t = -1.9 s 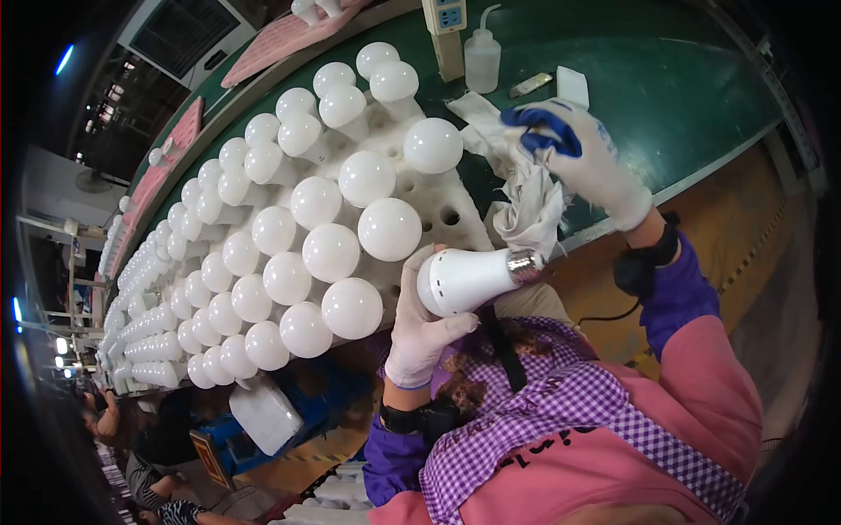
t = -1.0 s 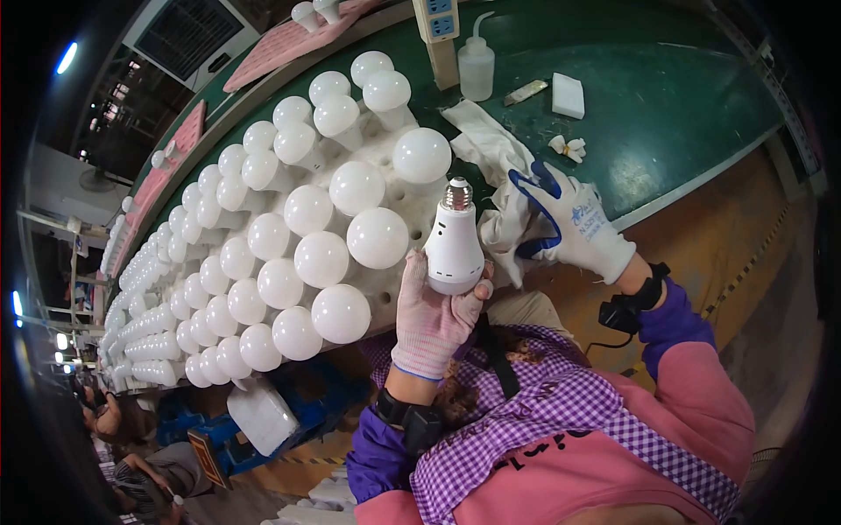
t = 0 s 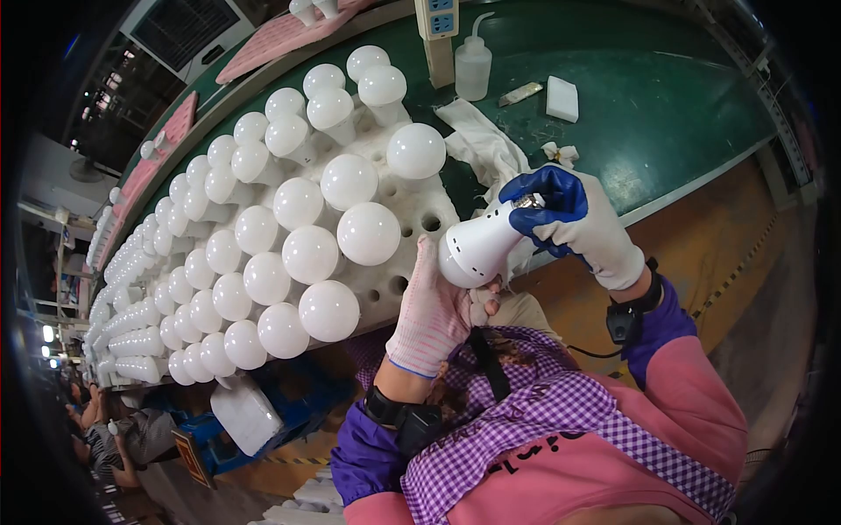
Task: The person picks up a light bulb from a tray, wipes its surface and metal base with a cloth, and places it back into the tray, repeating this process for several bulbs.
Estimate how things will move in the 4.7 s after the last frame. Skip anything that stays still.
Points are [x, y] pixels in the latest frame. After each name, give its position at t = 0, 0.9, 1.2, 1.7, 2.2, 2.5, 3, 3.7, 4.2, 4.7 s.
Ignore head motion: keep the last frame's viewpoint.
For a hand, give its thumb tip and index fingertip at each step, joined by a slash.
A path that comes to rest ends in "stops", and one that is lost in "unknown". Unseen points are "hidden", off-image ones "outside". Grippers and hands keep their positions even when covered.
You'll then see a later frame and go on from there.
white LED light bulb: [482, 244] [503, 229] [495, 244] [463, 260] [449, 262] [447, 265] [442, 259] [470, 269] [476, 267] [485, 279]
large white wiping cloth: [489, 155] [489, 155] [489, 155] [489, 155] [489, 155] [489, 155] [489, 155] [489, 155] [505, 194] [504, 277]
small banded cleaning wad: [561, 154] [561, 154] [561, 154] [555, 144] [464, 243] [487, 213] [516, 175] [543, 138] [549, 158] [555, 177]
left hand: [415, 233]/[481, 232] [491, 248]/[468, 224] [510, 273]/[459, 226] [472, 286]/[425, 239] [476, 287]/[425, 236] [477, 287]/[424, 234] [475, 285]/[423, 235] [479, 294]/[428, 240] [487, 289]/[439, 234] [509, 296]/[472, 239]
right hand: [515, 218]/[509, 199] [536, 223]/[536, 197] [556, 226]/[546, 195] [557, 161]/[559, 135] [497, 261]/[476, 231] [481, 258]/[455, 240] [474, 284]/[455, 274] [543, 144]/[545, 122] [540, 214]/[525, 181] [501, 297]/[491, 235]

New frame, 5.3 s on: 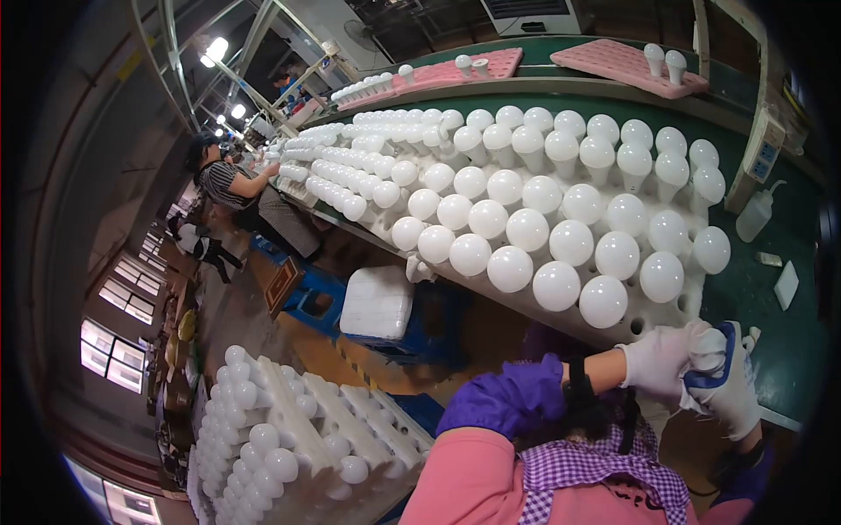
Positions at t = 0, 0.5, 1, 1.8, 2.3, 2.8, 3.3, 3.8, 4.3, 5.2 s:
white LED light bulb: [699, 372] [704, 383] [703, 341] [728, 338] [729, 334] [718, 346] [729, 337] [721, 344] [723, 339] [711, 339]
large white wiping cloth: [704, 357] [704, 393] [709, 382] [744, 359] [748, 354] [740, 369] [752, 364] [744, 367] [741, 364] [733, 344]
left hand: [690, 395]/[706, 339] [690, 414]/[720, 349] [706, 340]/[703, 307] [710, 304]/[731, 328] [711, 336]/[717, 314] [706, 310]/[712, 316] [719, 342]/[719, 313] [701, 312]/[712, 315] [708, 340]/[711, 310] [706, 358]/[704, 321]
right hand: [689, 375]/[711, 340] [705, 388]/[702, 371] [727, 346]/[718, 323] [717, 372]/[741, 310] [719, 361]/[737, 308] [695, 375]/[735, 319] [713, 374]/[740, 307] [717, 371]/[737, 310] [711, 369]/[735, 308] [723, 356]/[742, 310]

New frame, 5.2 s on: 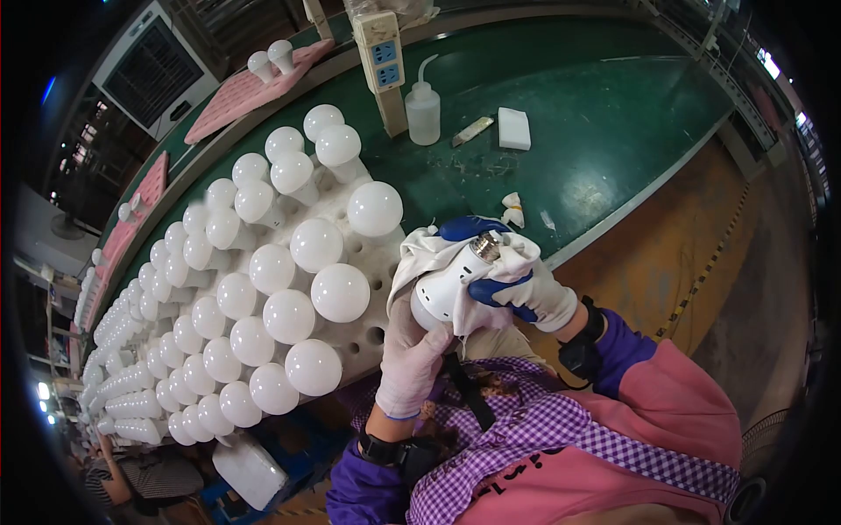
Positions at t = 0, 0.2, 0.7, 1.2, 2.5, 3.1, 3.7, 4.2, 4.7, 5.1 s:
white LED light bulb: [447, 289] [444, 294] [420, 306] [372, 205] [227, 170] stops
white LED light bulb: [340, 293] [340, 293] [340, 293] [340, 293] [391, 299] [403, 299] [418, 288] [425, 293] [433, 307] [435, 311]
large white wiping cloth: [473, 273] [471, 276] [424, 215] [435, 241] stops
left hand: [448, 326]/[429, 274] [460, 337]/[414, 275] [433, 361]/[369, 307] [391, 345]/[311, 305] [392, 334]/[367, 282] [423, 346]/[368, 281] [370, 301]/[374, 270] [398, 300]/[383, 267] [408, 349]/[378, 286] [409, 336]/[385, 289]
right hand: [471, 297]/[455, 230] [477, 278]/[466, 235] [450, 290]/[432, 227] [393, 175]/[378, 153] [418, 285]/[400, 246] [432, 300]/[408, 252] [435, 287]/[429, 260] [447, 298]/[429, 266] [457, 315]/[434, 280] [449, 334]/[424, 284]

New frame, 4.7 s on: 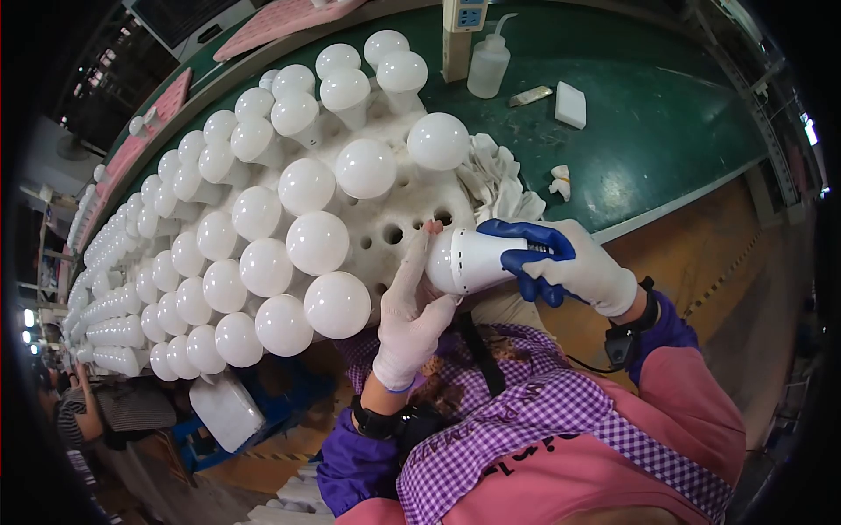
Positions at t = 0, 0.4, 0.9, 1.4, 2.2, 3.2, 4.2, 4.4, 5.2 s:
white LED light bulb: [476, 260] [476, 265] [474, 263] [470, 264] [461, 263] [475, 289] [465, 279] [465, 275] [475, 275]
left hand: [452, 299]/[428, 225] [456, 284]/[433, 230] [451, 299]/[430, 230] [446, 289]/[424, 234] [438, 284]/[417, 230] [451, 312]/[445, 269] [437, 289]/[431, 250] [438, 300]/[429, 238] [449, 294]/[438, 240]
right hand: [515, 270]/[490, 230] [502, 289]/[478, 232] [508, 275]/[482, 240] [500, 286]/[476, 245] [492, 294]/[468, 244] [505, 294]/[471, 262] [496, 287]/[465, 252] [504, 279]/[470, 245] [507, 285]/[475, 247]

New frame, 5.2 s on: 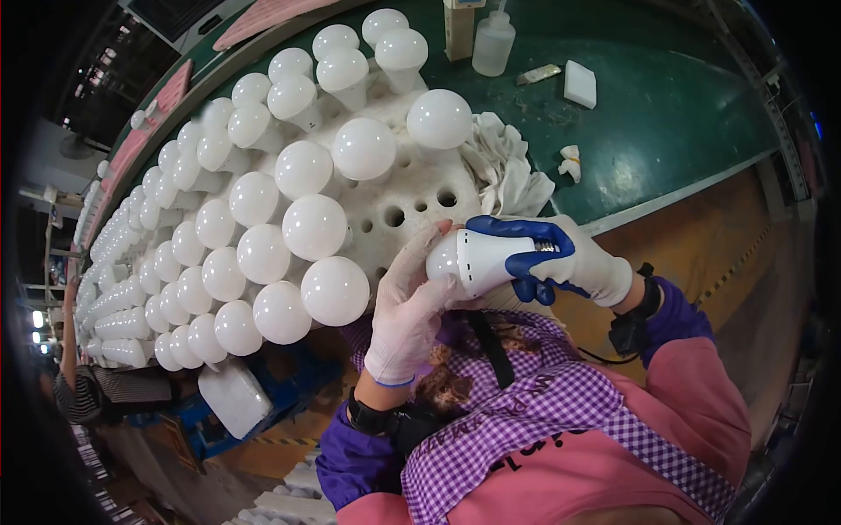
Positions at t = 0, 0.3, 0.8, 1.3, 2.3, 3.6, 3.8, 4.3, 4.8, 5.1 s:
white LED light bulb: [480, 260] [480, 261] [470, 253] [445, 245] [444, 245] [425, 246] [428, 250] [424, 249] [420, 249] [448, 251]
small banded cleaning wad: [570, 163] [570, 163] [570, 163] [570, 163] [503, 193] [441, 213] [429, 202] [463, 177] [496, 153] [515, 140]
left hand: [450, 280]/[441, 222] [456, 280]/[445, 224] [482, 288]/[429, 210] [454, 268]/[404, 213] [458, 270]/[401, 215] [455, 262]/[401, 211] [461, 268]/[403, 214] [461, 269]/[406, 217] [460, 273]/[405, 214] [462, 282]/[404, 213]
right hand: [513, 271]/[480, 230] [511, 269]/[478, 230] [511, 242]/[477, 241] [593, 163]/[602, 142] [511, 221]/[502, 168] [467, 245]/[449, 223] [465, 243]/[447, 222] [465, 246]/[450, 235] [455, 260]/[446, 245] [532, 168]/[524, 128]

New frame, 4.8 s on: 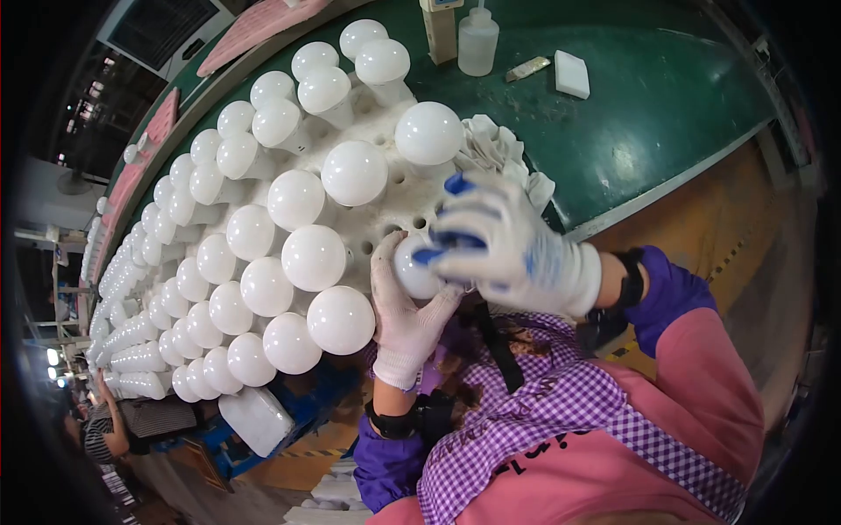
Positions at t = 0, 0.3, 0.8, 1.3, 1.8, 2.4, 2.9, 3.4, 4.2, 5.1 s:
white LED light bulb: [419, 268] [446, 270] [445, 267] [421, 263] [415, 267] [445, 270] [443, 259] [461, 258] [474, 261] [476, 250]
large white wiping cloth: [497, 148] [497, 148] [497, 148] [480, 211] [460, 191] [479, 205] [504, 180] [509, 149] stops
small banded cleaning wad: [485, 167] [504, 151] [561, 158] [588, 156] stops
left hand: [461, 288]/[401, 234] [462, 302]/[399, 234] [453, 291]/[402, 236] [457, 279]/[401, 234] [460, 284]/[408, 233] [461, 296]/[408, 234] [451, 293]/[398, 228] [378, 262]/[433, 227] [438, 292]/[451, 232] [421, 263]/[454, 231]
right hand: [453, 281]/[442, 267] [524, 176]/[512, 136] [552, 160]/[553, 120] [507, 267]/[491, 217] [445, 277]/[430, 240] [454, 220]/[449, 195] [524, 214]/[516, 156] [507, 280]/[484, 214] [514, 279]/[488, 210] [525, 190]/[492, 190]

